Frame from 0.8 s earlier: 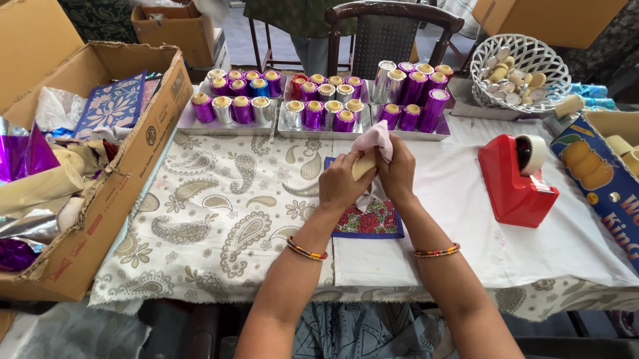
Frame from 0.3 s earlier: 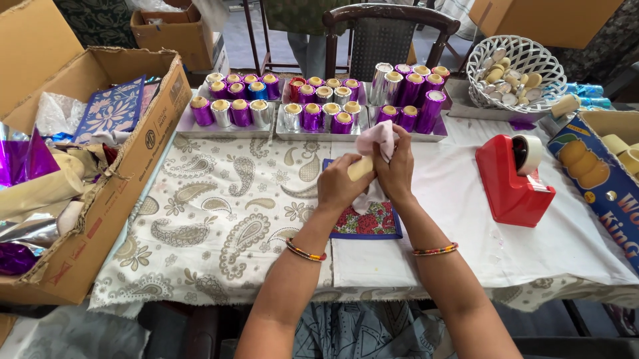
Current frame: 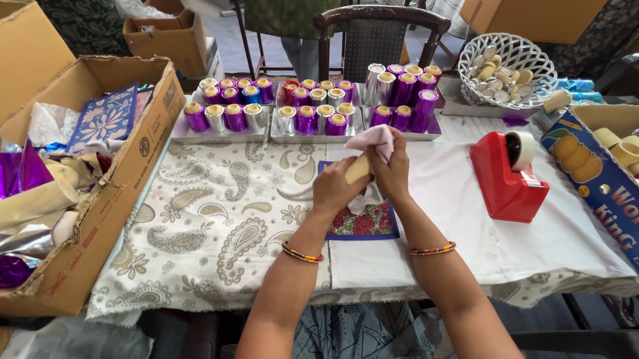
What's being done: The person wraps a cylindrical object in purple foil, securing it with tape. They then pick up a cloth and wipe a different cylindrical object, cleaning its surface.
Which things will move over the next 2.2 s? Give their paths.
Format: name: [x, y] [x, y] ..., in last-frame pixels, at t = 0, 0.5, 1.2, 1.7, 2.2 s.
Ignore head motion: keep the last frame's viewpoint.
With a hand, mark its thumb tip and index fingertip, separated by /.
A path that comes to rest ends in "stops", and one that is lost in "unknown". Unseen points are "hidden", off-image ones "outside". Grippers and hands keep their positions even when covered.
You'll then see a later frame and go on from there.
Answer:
cream cylinder: [358, 169] [362, 165] [352, 166] [322, 152] [328, 157]
pale pink cloth: [374, 143] [389, 149] [368, 166] [337, 174] [346, 177]
left hand: [370, 177]/[356, 160] [366, 169]/[356, 157] [349, 155]/[353, 150] [307, 148]/[312, 140] [317, 146]/[323, 150]
right hand: [369, 146]/[386, 127] [396, 137]/[395, 133] [370, 148]/[366, 139] [327, 183]/[330, 152] [341, 189]/[341, 145]

